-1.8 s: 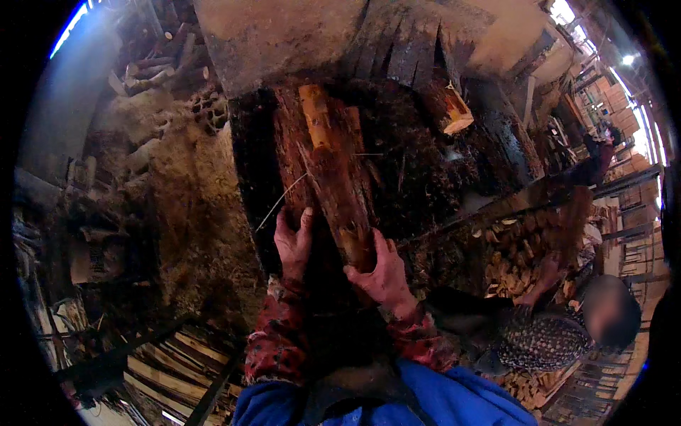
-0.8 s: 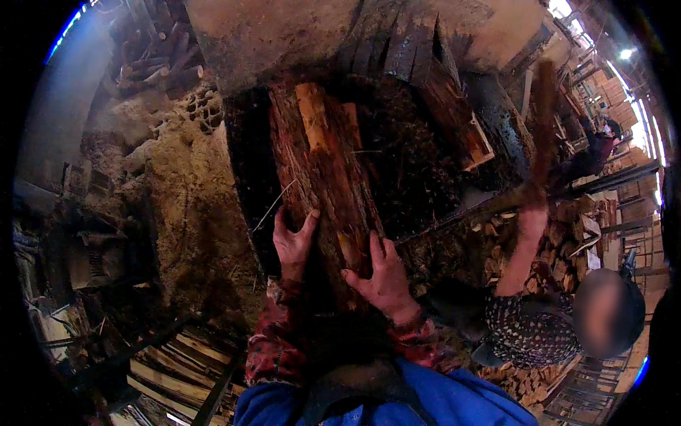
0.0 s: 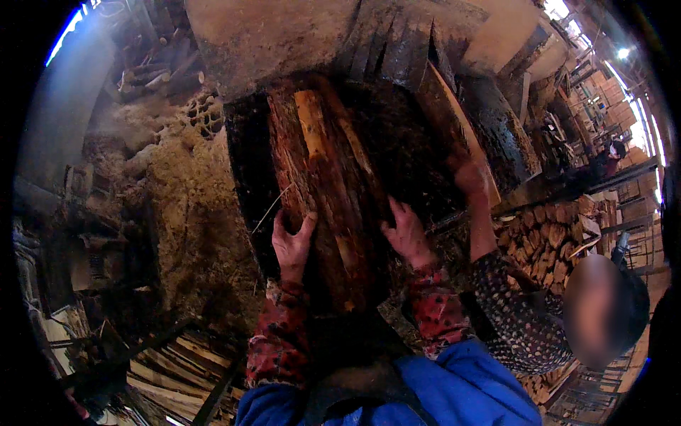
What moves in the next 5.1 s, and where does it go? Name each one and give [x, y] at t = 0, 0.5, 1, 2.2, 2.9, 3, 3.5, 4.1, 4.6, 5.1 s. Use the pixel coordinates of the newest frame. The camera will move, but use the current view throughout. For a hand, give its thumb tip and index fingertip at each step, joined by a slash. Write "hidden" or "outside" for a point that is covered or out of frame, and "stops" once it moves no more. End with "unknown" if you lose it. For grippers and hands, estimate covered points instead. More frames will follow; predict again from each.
bundle of bark-covered wood slabs: [321, 197] [326, 196] [332, 196] [324, 205] [314, 251] [323, 239] [305, 281] [281, 361] [320, 413] outside
narrow slab with peeling bark: [360, 154] [360, 175] [342, 173] hidden hidden hidden hidden hidden hidden hidden
pale flat wood strip: hidden [379, 171] [381, 170] [356, 166] hidden hidden hidden hidden hidden hidden
left hand: [305, 221]/[290, 206] [316, 215]/[298, 205] [313, 215]/[297, 204] [312, 231]/[292, 223] [298, 303]/[313, 284] [313, 300]/[316, 278] [313, 329]/[309, 310] [283, 384]/[294, 368] outside/[327, 420] outside
right hand: [385, 221]/[392, 196] [377, 253]/[384, 228] [410, 259]/[414, 237] [359, 214]/[365, 196] [372, 252]/[367, 251] [374, 245]/[372, 241] [354, 283]/[356, 271] [293, 340]/[302, 333] [304, 393]/[321, 383] outside

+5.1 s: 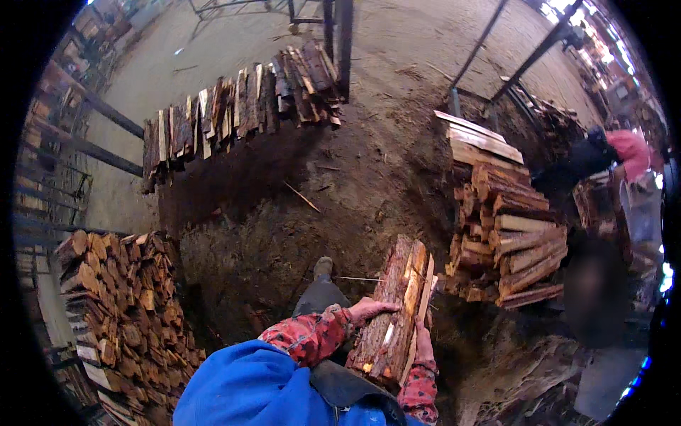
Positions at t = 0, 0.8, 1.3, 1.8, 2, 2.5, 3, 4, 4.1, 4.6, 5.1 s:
bundle of bark-covered wood slabs: [396, 309] [299, 153] [263, 106] [245, 94] [236, 84] [263, 86] [263, 86] [263, 86] [263, 86] hidden hidden
left hand: [402, 308]/[394, 311] [299, 166]/[308, 173] [262, 131]/[270, 138] [244, 112]/[249, 117] [235, 101]/[237, 105] [259, 103]/[251, 109] [260, 108]/[256, 116] [251, 146]/[247, 146] [258, 142]/[254, 143] [313, 140]/[307, 140] [361, 155]/[357, 153]
right hand: [419, 316]/[404, 318] [330, 168]/[332, 185] [287, 121]/[290, 138] [268, 114]/[272, 127] [254, 102]/[260, 112] [273, 115]/[286, 108] [276, 138]/[288, 138] [307, 170]/[314, 177] [324, 180]/[329, 186] [311, 240]/[306, 245] [285, 245]/[280, 247]

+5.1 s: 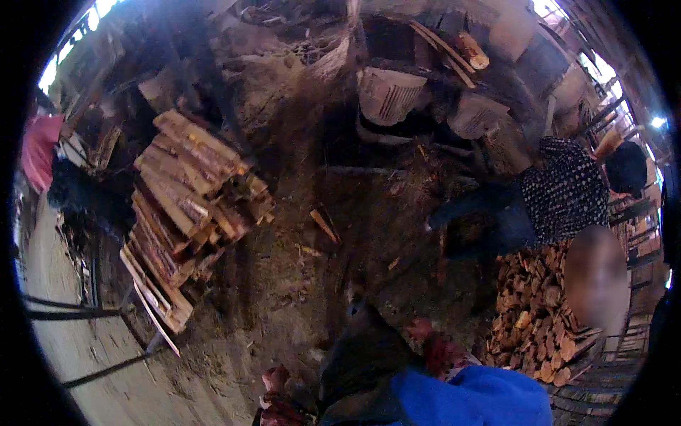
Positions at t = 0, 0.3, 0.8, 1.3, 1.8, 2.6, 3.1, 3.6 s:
narrow brown bark slab: hidden hidden hidden [421, 30] [421, 30] [406, 25] [443, 48] [434, 51]
bunch of tan wood strips: [444, 51] [444, 51] [444, 51] [444, 51] [444, 51] [444, 51] [432, 57] [422, 60]
left hand: [275, 363]/[279, 367] [282, 338]/[282, 344] [283, 305]/[286, 310] [279, 193]/[283, 199] [359, 137]/[353, 138] [370, 100]/[366, 102] [403, 86]/[398, 86] [417, 77]/[410, 77]
right hand: [403, 330]/[408, 330] [406, 300]/[411, 301] [393, 262]/[396, 264] [413, 232]/[404, 226] [421, 75]/[425, 72] [418, 56]/[426, 46] [446, 70]/[460, 70] [421, 70]/[439, 69]

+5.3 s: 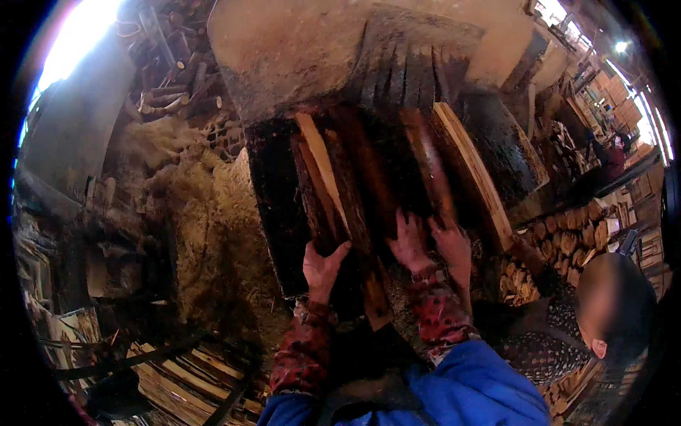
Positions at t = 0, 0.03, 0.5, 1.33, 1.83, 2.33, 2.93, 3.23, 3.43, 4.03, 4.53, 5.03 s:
bunch of tan wood strips: [332, 197] [334, 198] [331, 200] [336, 207] [334, 211] [336, 207] [339, 206] [341, 206] [341, 207] [343, 210] [343, 210] [325, 214]
reddish-brown wood slab: [368, 170] [371, 169] [371, 182] [341, 197] [341, 197] [341, 197] [341, 197] [341, 197] [341, 197] hidden hidden hidden
wet narrow reddish slab: [429, 165] [429, 165] [429, 165] [407, 183] [357, 198] [360, 197] [362, 194] [362, 194] [362, 194] hidden hidden hidden
wide rough bark slab: hidden hidden hidden hidden hidden [411, 179] [411, 179] [408, 182] [406, 187] [346, 198] [346, 198] hidden
thin tapered wood slab: hidden hidden hidden hidden hidden hidden hidden hidden hidden [409, 193] [410, 180] [343, 194]
left hand: [345, 244]/[329, 239] [345, 243]/[328, 239] [336, 246]/[319, 240] [331, 244]/[319, 238] [329, 243]/[318, 238] [332, 243]/[320, 236] [336, 244]/[324, 237] [337, 243]/[324, 238] [336, 243]/[327, 238] [329, 244]/[321, 238] [326, 243]/[322, 238] [326, 254]/[315, 247]
right hand: [390, 237]/[401, 209] [390, 236]/[401, 208] [385, 227]/[402, 201] [415, 253]/[430, 221] [377, 270]/[384, 243] [379, 264]/[387, 243] [410, 254]/[427, 230] [417, 237]/[432, 211] [421, 250]/[437, 220] [404, 252]/[413, 232] [434, 233]/[437, 223] [369, 262]/[376, 241]

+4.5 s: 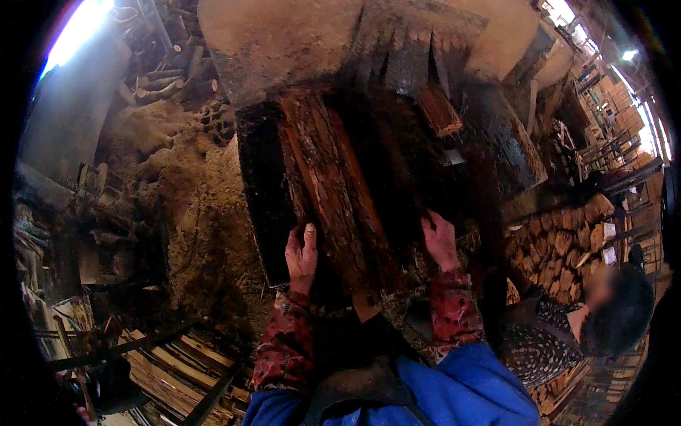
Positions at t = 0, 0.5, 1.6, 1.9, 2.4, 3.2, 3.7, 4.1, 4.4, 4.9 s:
bunch of tan wood strips: [330, 197] [311, 200] [302, 203] [312, 209] stops
thin tapered wood slab: [400, 168] [329, 180] hidden hidden hidden hidden hidden hidden hidden hidden
dark bark slab: hidden hidden [368, 180] [368, 180] [375, 192] [338, 199] [334, 195] hidden hidden hidden
short thin wood strip: hidden hidden hidden hidden hidden hidden [361, 188] [357, 185] [365, 200] [346, 207]
left hand: [311, 230]/[308, 225] [311, 241]/[301, 234] [322, 246]/[301, 239] [311, 248]/[298, 241] [304, 249]/[290, 243] [303, 250]/[290, 240] [303, 251]/[288, 244] [299, 250]/[289, 242] [302, 250]/[291, 244] [306, 250]/[295, 244]
right hand: [423, 223]/[426, 213] [354, 251]/[363, 230] [350, 259]/[362, 237] [347, 260]/[357, 239] [382, 256]/[396, 232] [355, 267]/[363, 248] [363, 256]/[368, 241] [386, 211]/[385, 201] [386, 229]/[386, 218] [369, 257]/[372, 242]

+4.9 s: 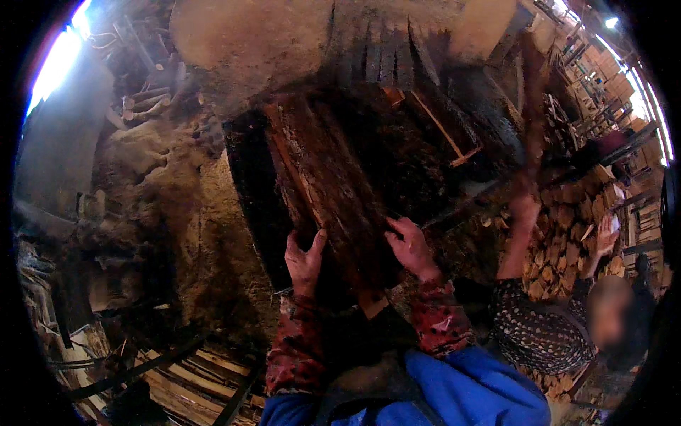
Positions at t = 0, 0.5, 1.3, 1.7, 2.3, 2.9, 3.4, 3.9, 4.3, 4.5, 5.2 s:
bunch of tan wood strips: [322, 194] [320, 195] [317, 195] [321, 199] [324, 202] [318, 205] [312, 202] [310, 205] [311, 207] [314, 201] [316, 204]
long narrow wood strip: [532, 112] [532, 112] [366, 152] [349, 179] [355, 199] hidden hidden hidden hidden hidden hidden
dark slab with a pale sawn edge: hidden hidden hidden [423, 156] [423, 156] [350, 158] hidden hidden hidden hidden hidden
bark slab with an orange stripe: [394, 97] [394, 97] [394, 97] [394, 97] [394, 97] [394, 97] [394, 97] [374, 108] [377, 156] [375, 202] [357, 211]
left hand: [321, 234]/[307, 230] [318, 234]/[300, 231] [317, 236]/[301, 231] [316, 238]/[304, 234] [313, 238]/[305, 232] [314, 242]/[301, 236] [310, 249]/[296, 242] [308, 256]/[295, 250] [310, 251]/[297, 244] [314, 247]/[301, 239] [314, 243]/[302, 237]
right hand: [390, 233]/[390, 216] [386, 232]/[388, 216] [401, 199]/[401, 184] [385, 252]/[390, 238] [411, 201]/[413, 175] [380, 229]/[388, 215] [392, 134]/[390, 135] [375, 122]/[371, 125] [396, 218]/[400, 218] [407, 269]/[410, 266] [401, 292]/[400, 279]

